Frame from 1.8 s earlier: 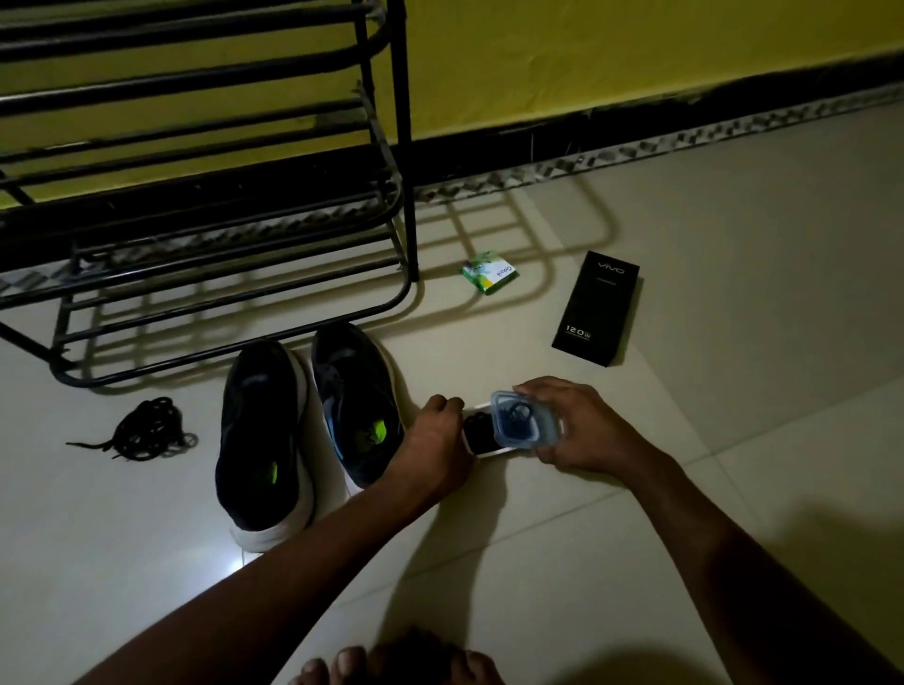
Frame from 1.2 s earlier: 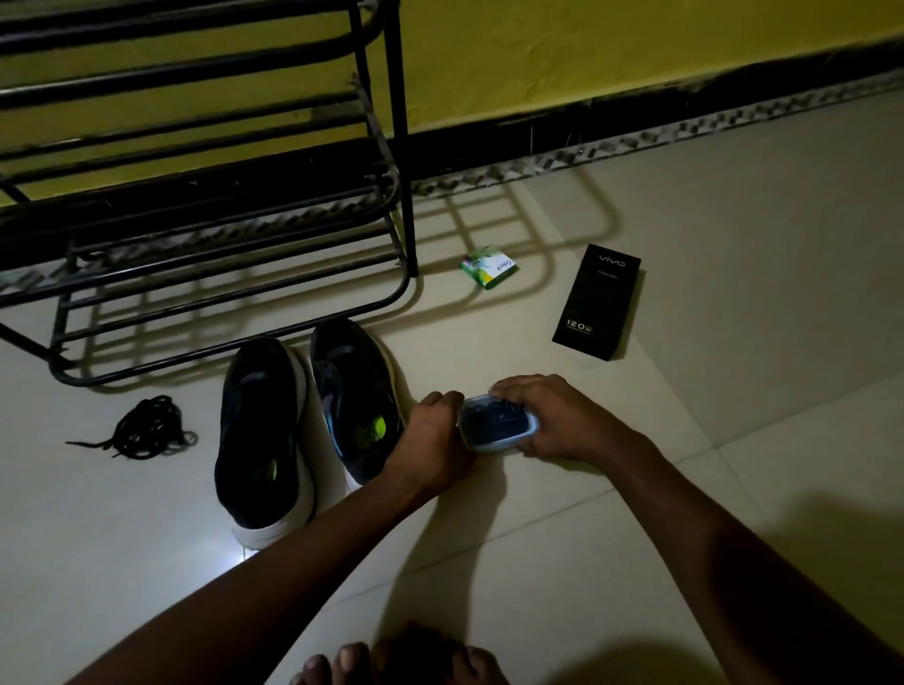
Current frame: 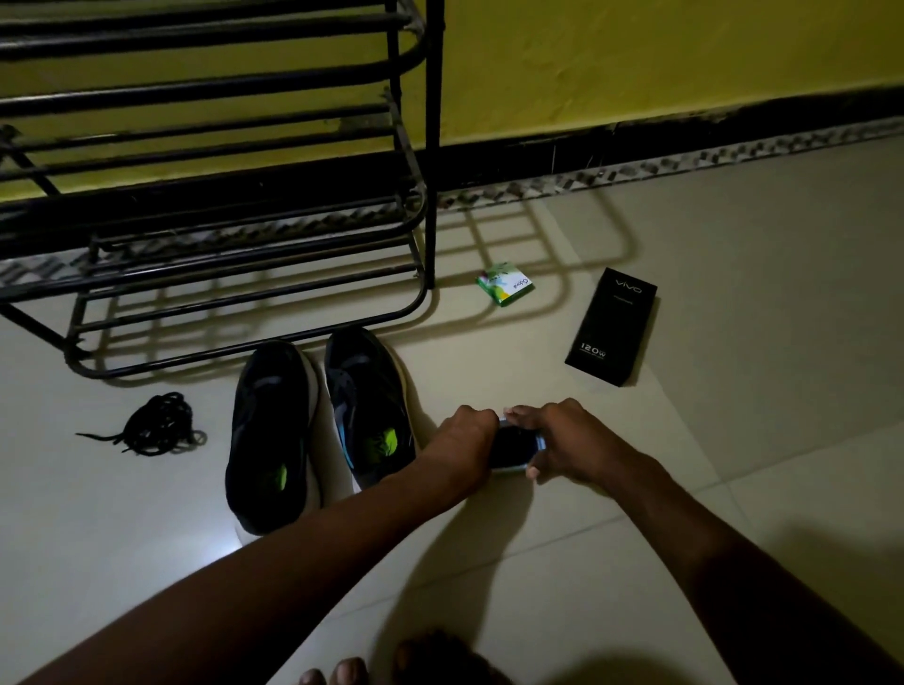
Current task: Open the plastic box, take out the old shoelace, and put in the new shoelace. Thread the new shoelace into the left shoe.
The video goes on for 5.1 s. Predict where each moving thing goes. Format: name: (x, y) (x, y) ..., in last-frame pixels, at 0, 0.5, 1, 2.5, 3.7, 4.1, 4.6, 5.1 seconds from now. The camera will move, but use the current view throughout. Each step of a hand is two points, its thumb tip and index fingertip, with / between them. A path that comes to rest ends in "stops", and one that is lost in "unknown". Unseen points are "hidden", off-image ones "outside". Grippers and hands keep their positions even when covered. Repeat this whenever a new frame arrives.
small clear plastic box: (514, 452) (500, 420) (395, 306) (350, 164) stops
clear blue-rimmed lid: (516, 445) (500, 415) (396, 302) (350, 152) stops
black shoelace: (155, 425) (155, 425) (155, 425) (155, 425) (158, 430) (100, 399) (97, 394) (128, 433)
black shoelace: (165, 422) (165, 422) (165, 422) (165, 422) (165, 422) (106, 442) (99, 458) (79, 478)
left hand: (482, 451)/(487, 428) (452, 423)/(466, 395) (371, 313)/(353, 284) (293, 233)/(283, 213) (110, 462)/(96, 465) (22, 379)/(44, 356) outside (99, 444)/(96, 408)
right hand: (533, 476)/(508, 409) (522, 402)/(516, 391) (433, 306)/(436, 298) (350, 228)/(351, 212) (236, 405)/(223, 395) (181, 388)/(169, 363) (124, 401)/(114, 384) (85, 373)/(72, 375)

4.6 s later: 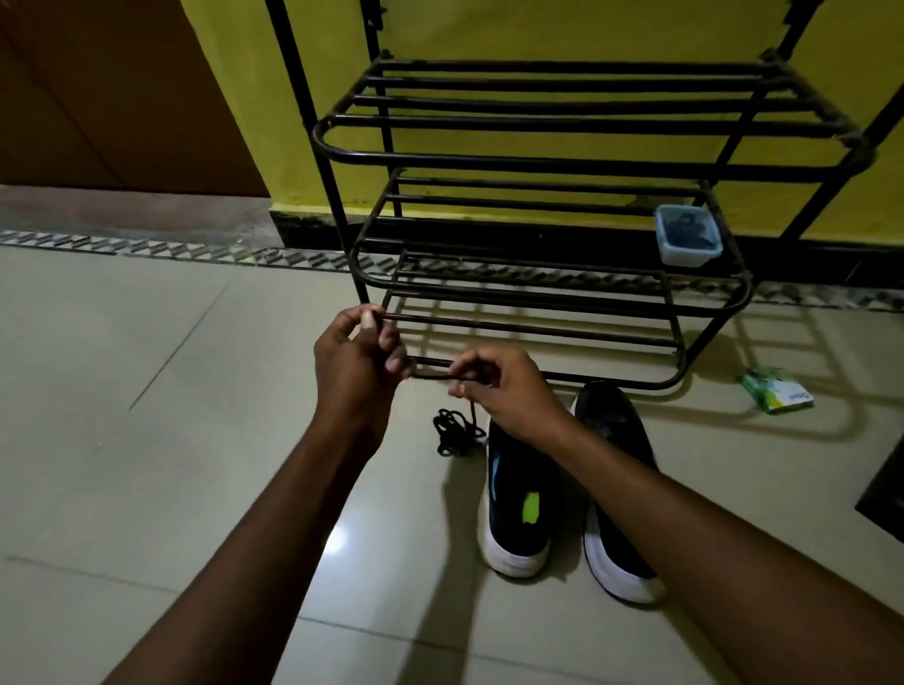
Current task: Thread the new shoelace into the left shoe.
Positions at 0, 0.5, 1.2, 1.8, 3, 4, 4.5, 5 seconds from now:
black shoelace: (439, 377) (446, 416) (436, 433) (427, 488) (451, 483) (450, 512) (463, 510) (473, 506)
black shoelace: (455, 432) (448, 444) (456, 444) (452, 445) (437, 413) (386, 393) stops
left hand: (372, 313)/(387, 317) (436, 418)/(438, 388) (434, 439)/(437, 454) (428, 483)/(430, 494) (420, 410)/(415, 398) (401, 480)/(405, 481) (438, 431)/(453, 435) (474, 395)/(492, 383)
right hand: (456, 389)/(454, 374) (455, 360)/(449, 359) (476, 365)/(471, 361) (515, 361)/(506, 354) (547, 367)/(531, 369) (524, 368)/(510, 369) (531, 371)/(515, 366) (536, 375)/(516, 363)

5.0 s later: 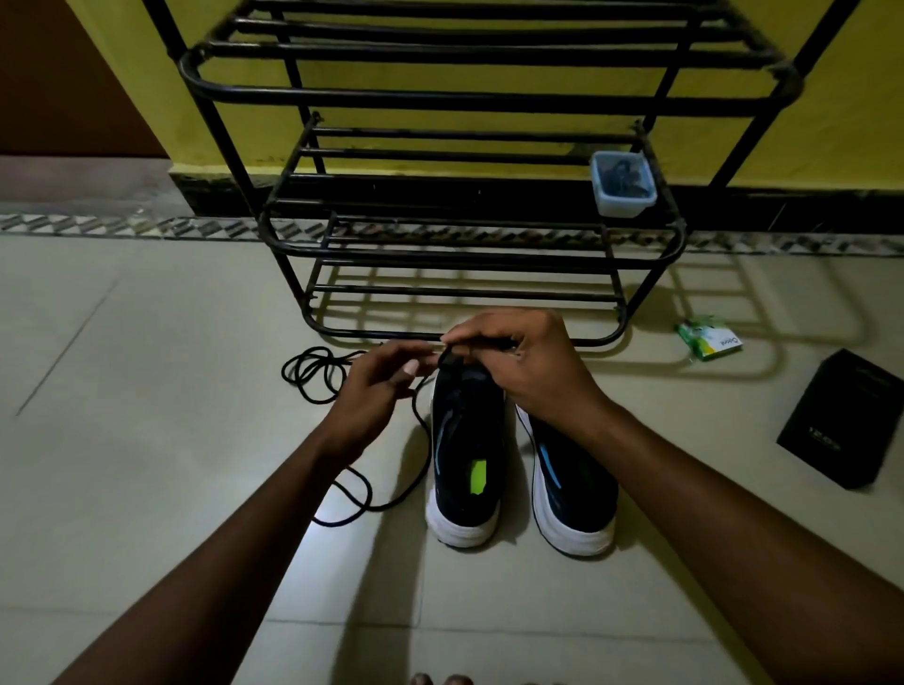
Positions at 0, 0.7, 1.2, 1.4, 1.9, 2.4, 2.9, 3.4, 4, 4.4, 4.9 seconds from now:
black shoelace: (411, 487) (410, 495) (415, 492) (417, 486) (423, 471) (404, 432) (404, 432) (403, 430) (406, 424) (484, 384) (487, 380)
left hand: (411, 368)/(430, 354) (447, 395)/(440, 382) (403, 376)/(405, 389) (418, 390)/(420, 398) (463, 378)/(465, 377) (479, 384)/(483, 377) (486, 388)/(483, 384) (482, 390)/(483, 384) (476, 391)/(479, 386) (461, 382)/(473, 384) (477, 382)/(479, 382)
right hand: (471, 342)/(448, 330) (482, 355)/(466, 345) (495, 366)/(491, 355) (489, 387)/(491, 371) (486, 397)/(493, 386) (500, 392)/(494, 383) (496, 391)/(494, 383) (505, 383)/(497, 381) (505, 388)/(496, 385) (492, 381)/(493, 384) (496, 374)/(493, 372)

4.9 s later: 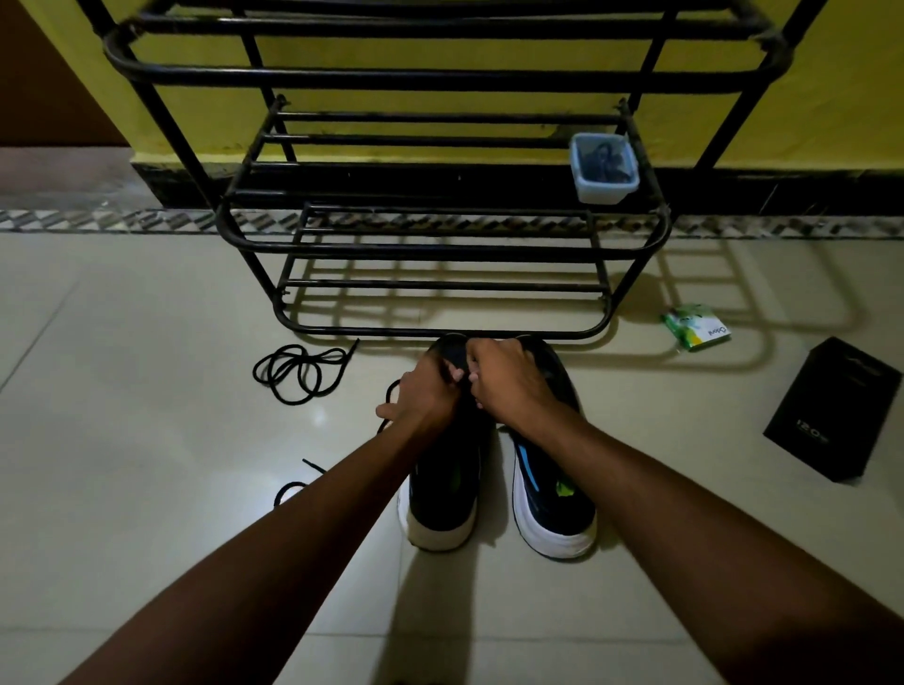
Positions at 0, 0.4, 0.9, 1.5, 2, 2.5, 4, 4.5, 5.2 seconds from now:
black shoelace: (465, 379) (489, 381) (492, 353) (493, 366) (488, 377) (408, 345) (493, 369) (488, 349) (444, 382)
left hand: (455, 380)/(456, 380) (450, 393)/(460, 385) (450, 393)/(457, 391) (443, 390)/(452, 390) (436, 362)/(436, 363) (340, 384)/(343, 389) (438, 418)/(434, 385) (426, 395)/(430, 393) (419, 394)/(421, 398)
right hand: (473, 372)/(470, 370) (499, 337)/(498, 336) (512, 319)/(499, 335) (535, 343)/(541, 347) (497, 375)/(477, 349) (478, 314)/(475, 315) (492, 340)/(494, 346) (459, 375)/(463, 377) (459, 374)/(451, 369)

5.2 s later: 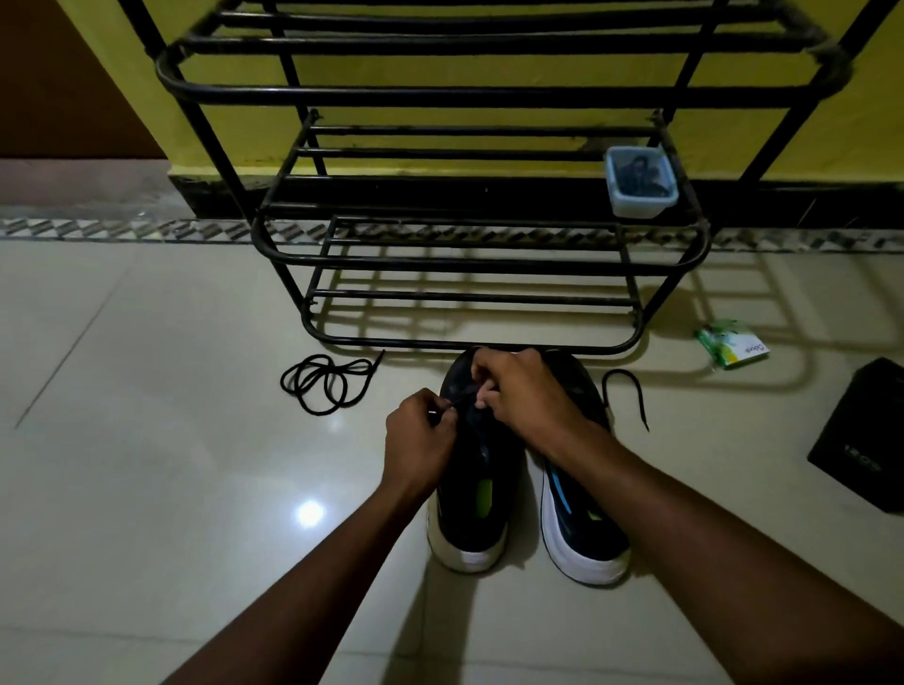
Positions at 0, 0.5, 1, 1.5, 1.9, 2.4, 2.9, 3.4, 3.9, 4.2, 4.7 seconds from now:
black shoelace: (473, 397) (472, 397) (468, 399) (465, 400) (463, 399) (462, 396) (464, 396) (430, 394) (417, 398) (427, 365) (443, 356)
left hand: (447, 408)/(449, 411) (448, 407)/(454, 402) (451, 405)/(455, 394) (445, 410)/(458, 394) (445, 410)/(463, 397) (454, 389)/(450, 407) (458, 386)/(452, 400) (415, 336)/(418, 344) (400, 329)/(400, 344) (417, 341)/(405, 374) (426, 314)/(443, 341)
right hand: (488, 389)/(480, 383) (481, 388)/(472, 378) (473, 395)/(479, 385) (480, 395)/(484, 383) (474, 397)/(487, 373) (478, 399)/(495, 370) (479, 404)/(493, 378) (476, 437)/(492, 419) (490, 445)/(491, 413) (490, 441)/(494, 413) (516, 409)/(515, 361)

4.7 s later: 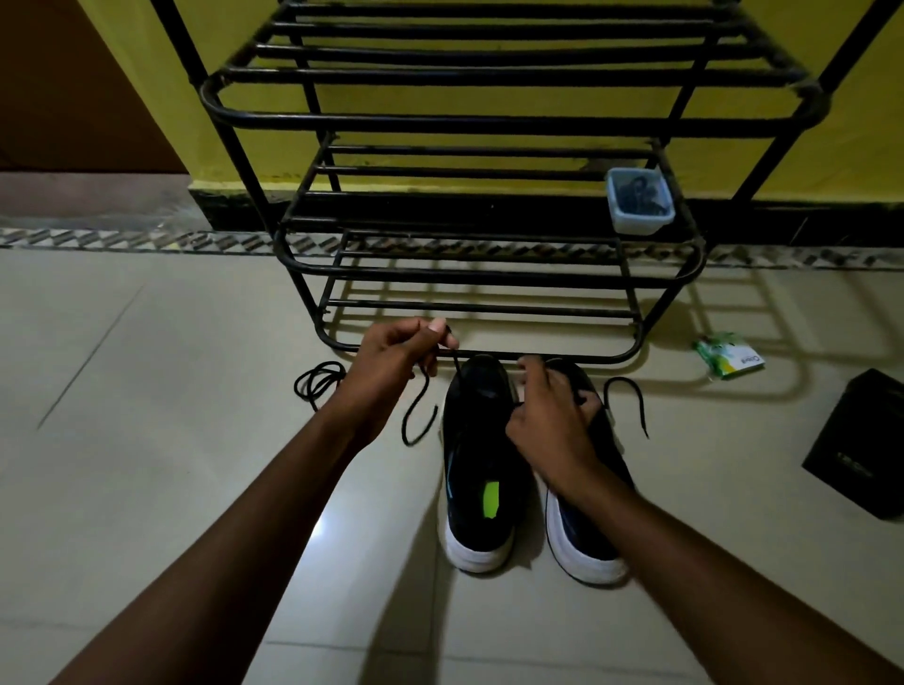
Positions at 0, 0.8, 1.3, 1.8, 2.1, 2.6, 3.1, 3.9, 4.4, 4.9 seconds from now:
black shoelace: (455, 362) (460, 330) (460, 306) (478, 274) (480, 256) (472, 246) (480, 249) (441, 402) (516, 396) (520, 392)
left hand: (439, 321)/(455, 347) (443, 247)/(461, 224) (464, 104)/(466, 156) outside outside outside outside (447, 269)/(473, 267) (476, 400)/(481, 389) (481, 407)/(479, 391)
right hand: (522, 414)/(521, 368) (579, 268)/(529, 253) (560, 190)/(555, 234) (604, 127)/(597, 133) (626, 89)/(619, 110) (612, 42)/(594, 80) (601, 50)/(590, 54) (551, 277)/(543, 283) (506, 405)/(499, 393) (536, 390)/(526, 394)

